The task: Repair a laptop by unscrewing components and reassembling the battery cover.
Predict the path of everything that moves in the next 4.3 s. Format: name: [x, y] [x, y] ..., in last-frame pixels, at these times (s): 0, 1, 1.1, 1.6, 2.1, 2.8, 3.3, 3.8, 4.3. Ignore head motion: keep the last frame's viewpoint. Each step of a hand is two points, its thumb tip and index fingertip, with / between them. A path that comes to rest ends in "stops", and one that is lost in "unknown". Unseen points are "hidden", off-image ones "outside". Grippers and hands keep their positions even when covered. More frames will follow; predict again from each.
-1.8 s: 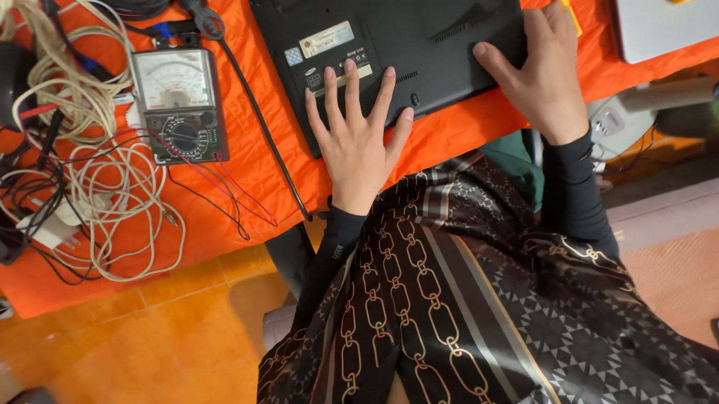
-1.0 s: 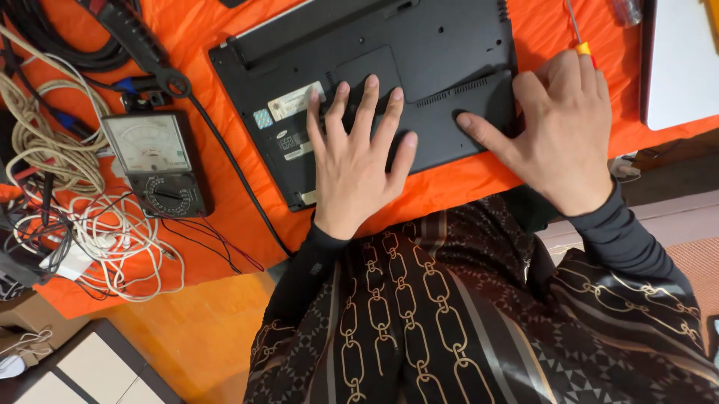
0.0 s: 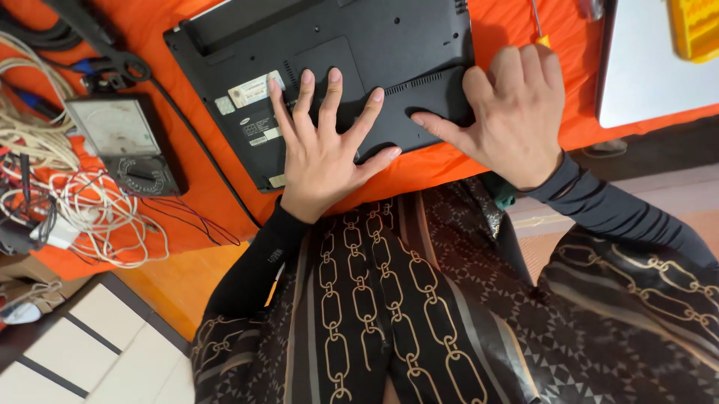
black Samsung laptop: [328, 76] [321, 62] [318, 61] [309, 76] [313, 84] [320, 92] [321, 98] [322, 88] [323, 87]
left hand: [396, 147]/[380, 90] [413, 144]/[396, 80] [411, 142]/[396, 78] [399, 141]/[390, 90] [396, 140]/[394, 92] [398, 145]/[401, 103] [404, 150]/[404, 105] [412, 153]/[405, 102] [403, 149]/[405, 102]
right hand: [427, 120]/[493, 102] [428, 143]/[461, 42] [429, 141]/[458, 47] [430, 142]/[463, 63] [432, 138]/[469, 76] [424, 138]/[449, 76] [437, 124]/[488, 58] [443, 98]/[475, 70] [455, 105]/[492, 81]

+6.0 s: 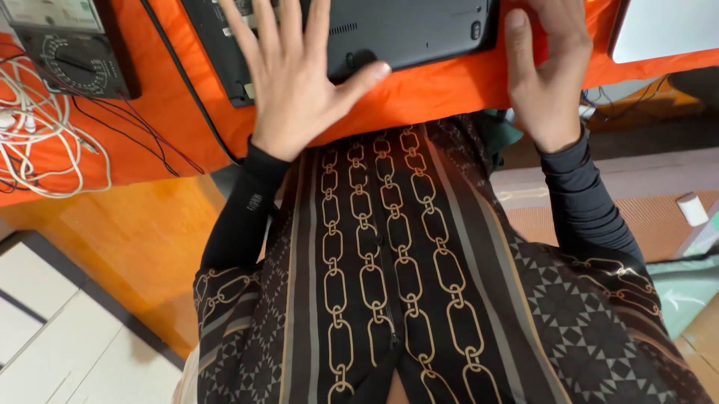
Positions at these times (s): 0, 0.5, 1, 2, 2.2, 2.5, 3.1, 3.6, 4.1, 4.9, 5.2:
black Samsung laptop: [331, 17] outside outside outside outside outside outside outside outside outside outside
clear-handled tester screwdriver: hidden hidden hidden outside outside outside [557, 9] outside [553, 6] outside [576, 15]
left hand: [375, 61]/outside [368, 61]/[370, 5] [354, 56]/[365, 3] [355, 64]/[356, 7] [357, 65]/[357, 8] [358, 65]/[361, 9] [358, 66]/[357, 7] [357, 67]/[358, 6] [357, 66]/[357, 4] outside [375, 54]/outside

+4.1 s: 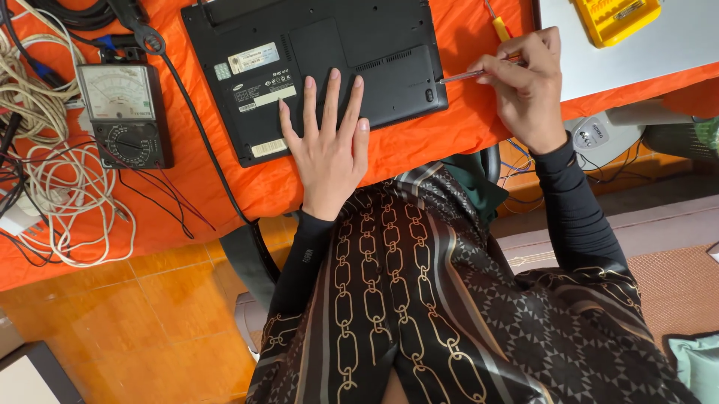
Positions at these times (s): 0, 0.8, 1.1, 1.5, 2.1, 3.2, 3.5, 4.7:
black Samsung laptop: [316, 61] [318, 55] [327, 64] [324, 72] [324, 70] [330, 77] stops
clear-handled tester screwdriver: [488, 71] [486, 56] [494, 70] [488, 77] stops
left hand: [360, 121]/[359, 82] [411, 59]/[425, 49] [373, 111]/[363, 47] [371, 140]/[361, 69] [363, 128]/[361, 71] [364, 131]/[360, 71] [370, 128]/[362, 66] [379, 123]/[374, 71]
right hand: [484, 78]/[476, 69] [488, 66]/[489, 52] [477, 84]/[481, 65] [430, 101]/[436, 83] [414, 111]/[438, 86] [419, 115]/[444, 85] [417, 114]/[447, 85] [424, 116]/[460, 86]

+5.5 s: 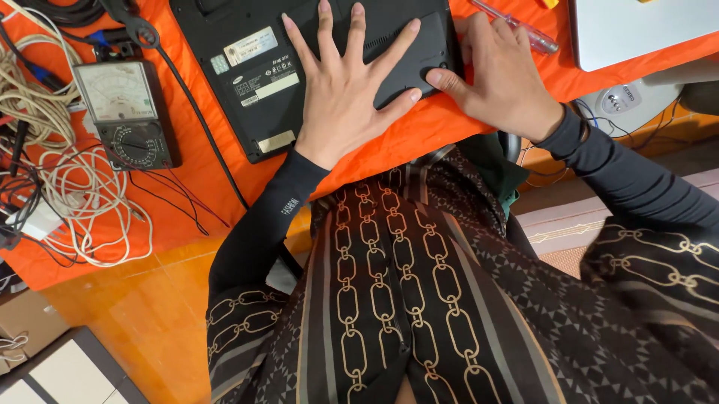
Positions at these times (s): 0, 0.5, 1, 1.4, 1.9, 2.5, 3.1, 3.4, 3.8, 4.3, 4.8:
black Samsung laptop: [317, 50] [315, 54] [316, 71] [316, 71] [313, 55] [287, 33] [293, 32] [290, 22] [303, 0] outside outside
left hand: [416, 89]/[415, 27] [432, 110]/[431, 34] [429, 122]/[425, 52] [421, 113]/[414, 53] [411, 113]/[414, 48] [377, 110]/[343, 41] [387, 123]/[347, 43] [387, 118]/[346, 38] [339, 87]/[305, 34] [260, 91]/[197, 63] [254, 101]/[198, 65]
right hand: [431, 83]/[459, 41] [435, 96]/[463, 56] [438, 106]/[464, 68] [438, 106]/[463, 68] [434, 111]/[463, 65] [385, 108]/outside [396, 114]/[411, 18] [400, 107]/[409, 20] [415, 79]/outside [407, 80]/outside [440, 43]/[449, 0]

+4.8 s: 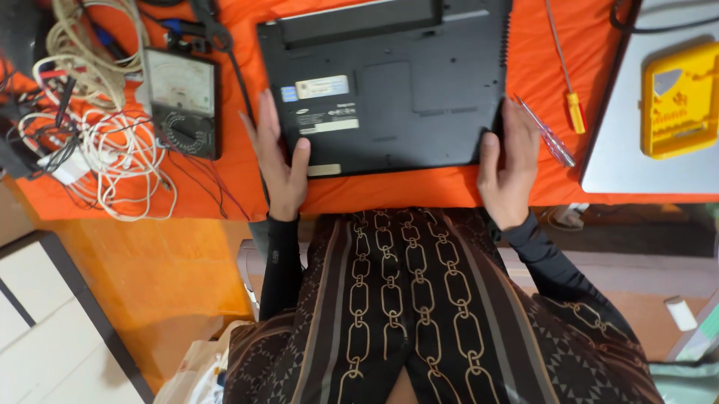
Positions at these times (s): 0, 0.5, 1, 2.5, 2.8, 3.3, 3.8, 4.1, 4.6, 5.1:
black Samsung laptop: [385, 88] [390, 102] [387, 99] [385, 108] stops
left hand: [307, 138]/[264, 93] [314, 144]/[272, 111] [285, 153]/[262, 116] [344, 128]/[311, 94] [347, 134]/[322, 100] [394, 145]/[393, 146] [436, 160]/[423, 178] [392, 164]/[400, 173] [301, 95]/[339, 127] outside
right hand: [486, 137]/[505, 103] [481, 147]/[497, 110] [487, 149]/[493, 119] [388, 133]/[401, 77] [380, 131]/[392, 72] [512, 53]/[484, 58] [481, 87]/[461, 128] [432, 142]/[423, 170] [437, 72]/[445, 59] outside

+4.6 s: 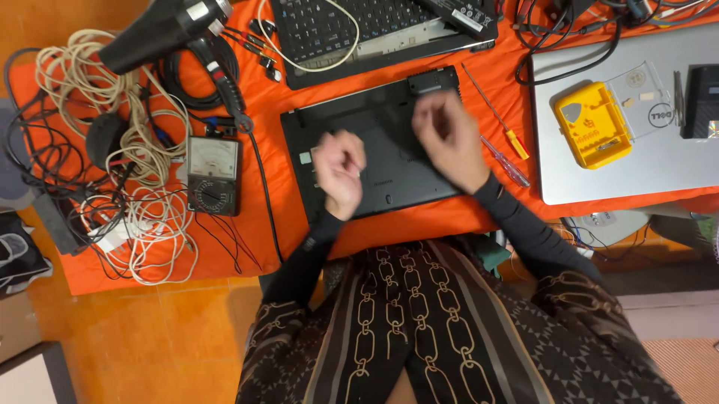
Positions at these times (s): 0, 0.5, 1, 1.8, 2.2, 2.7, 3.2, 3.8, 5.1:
black laptop battery: [455, 11] outside outside [327, 77] [331, 69] [334, 74] [337, 72] [339, 71] [325, 61]
left hand: [321, 137]/[349, 161] [301, 63]/[312, 73] [332, 72]/[301, 31] [321, 81]/[296, 71] [310, 67]/[290, 61] [308, 65]/[297, 62] [311, 71]/[296, 63] [312, 71]/[303, 66] [284, 51]/[295, 54]
right hand: [418, 117]/[423, 108] [445, 4]/outside [415, 20]/outside [392, 49]/[397, 20] [392, 53]/[396, 28] [393, 57]/[395, 31] [394, 59]/[397, 32] [400, 57]/[403, 37] [399, 62]/[402, 43]

